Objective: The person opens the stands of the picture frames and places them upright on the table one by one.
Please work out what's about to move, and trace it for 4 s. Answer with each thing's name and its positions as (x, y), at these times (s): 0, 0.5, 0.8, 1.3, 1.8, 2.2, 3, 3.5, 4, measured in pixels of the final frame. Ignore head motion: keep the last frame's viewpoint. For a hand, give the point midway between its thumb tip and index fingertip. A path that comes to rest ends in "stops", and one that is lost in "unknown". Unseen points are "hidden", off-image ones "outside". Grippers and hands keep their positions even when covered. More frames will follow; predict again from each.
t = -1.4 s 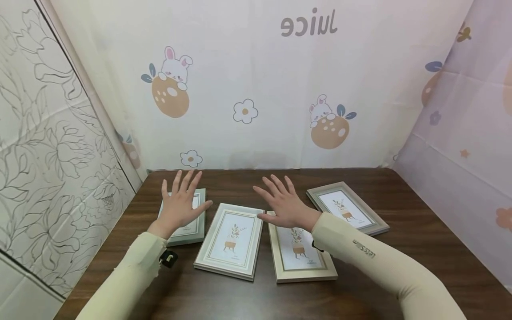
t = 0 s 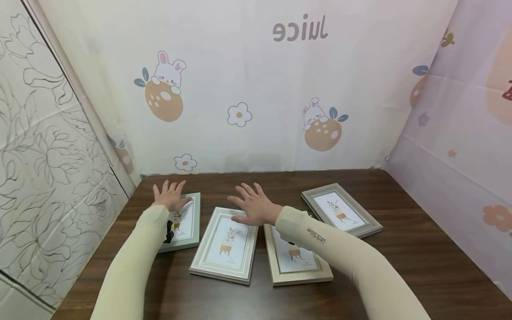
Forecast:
gray-green picture frame: (178, 221) (178, 221) (177, 221) (174, 216) (173, 214) (174, 213) (187, 189) (216, 180) (232, 179)
left hand: (193, 190) (188, 198) (189, 197) (184, 186) (182, 180) (179, 178) (195, 158) (219, 157) (233, 162)
right hand: (237, 209) (237, 211) (238, 210) (243, 203) (255, 199) unknown

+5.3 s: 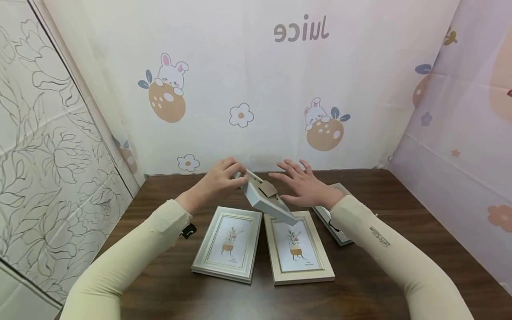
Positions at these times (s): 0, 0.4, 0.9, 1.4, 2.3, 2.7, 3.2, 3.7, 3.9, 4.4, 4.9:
gray-green picture frame: (266, 197) (268, 197) (267, 199) (267, 204) (267, 207) (267, 204) (255, 195) (250, 194) (251, 191) (254, 189) (256, 185)
left hand: (253, 184) (254, 185) (255, 189) (255, 191) (256, 190) (259, 183) (260, 172) (260, 166) (261, 163) stops
right hand: (283, 187) (281, 190) (282, 193) (288, 187) (285, 188) (290, 183) (304, 173) (307, 170) (304, 170) (288, 178) (286, 176)

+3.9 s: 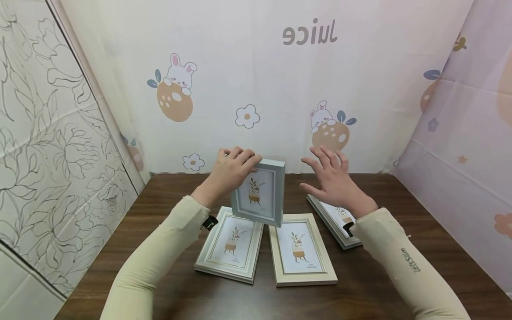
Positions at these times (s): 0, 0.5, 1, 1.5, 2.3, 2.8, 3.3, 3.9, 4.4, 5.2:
gray-green picture frame: (256, 191) (259, 190) (261, 186) (262, 179) stops
left hand: (267, 164) (268, 162) (270, 162) (274, 156) (272, 155) (272, 157) (271, 155) (269, 157) (268, 157) (265, 161)
right hand: (309, 172) (293, 180) (291, 178) (295, 172) (290, 170) (288, 172) (288, 170) (288, 168) (288, 167) (294, 170)

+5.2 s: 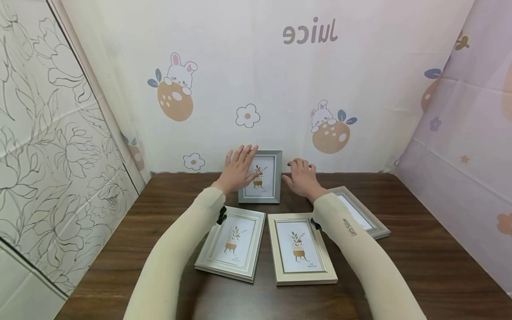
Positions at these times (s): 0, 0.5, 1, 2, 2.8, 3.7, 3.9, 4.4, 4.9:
silver-white picture frame: (231, 243) (231, 243) (231, 243) (231, 243) (231, 236) (231, 231) (233, 231) (239, 225) (250, 211)
left hand: (265, 160) (260, 177) (261, 200) (255, 215) (252, 203) (251, 197) (253, 198) (258, 194) (263, 186)
right hand: (294, 170) (297, 179) (294, 191) (287, 207) (296, 198) (299, 197) (300, 197) (305, 192) (309, 184)

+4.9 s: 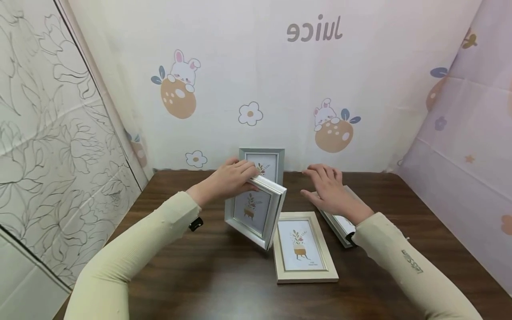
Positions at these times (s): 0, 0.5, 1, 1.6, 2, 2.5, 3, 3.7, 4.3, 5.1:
silver-white picture frame: (252, 209) (267, 206) (279, 208) (288, 206) (287, 207) (285, 208) (285, 209) (282, 207) (271, 198) (258, 200)
left hand: (265, 184) (268, 186) (271, 192) (277, 195) (277, 197) (276, 196) (276, 196) (277, 192) (278, 179) (271, 174)
right hand: (311, 183) (312, 184) (308, 188) (300, 194) (300, 195) (304, 189) (306, 188) (305, 187) (318, 181) (309, 187)

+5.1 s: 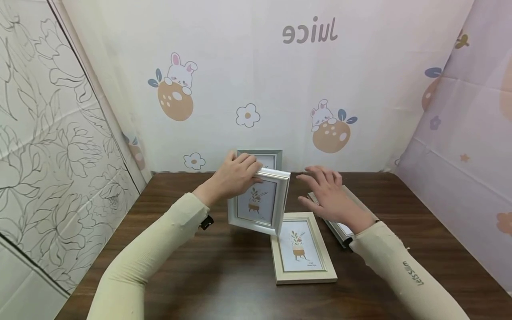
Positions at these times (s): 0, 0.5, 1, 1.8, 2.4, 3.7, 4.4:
silver-white picture frame: (256, 201) (252, 201) (232, 200) (218, 206) stops
left hand: (269, 175) (261, 175) (241, 176) (226, 182) (227, 181) (289, 194) (299, 209)
right hand: (306, 188) (288, 196) (267, 197) (251, 202) (252, 203) (309, 194) (316, 194)

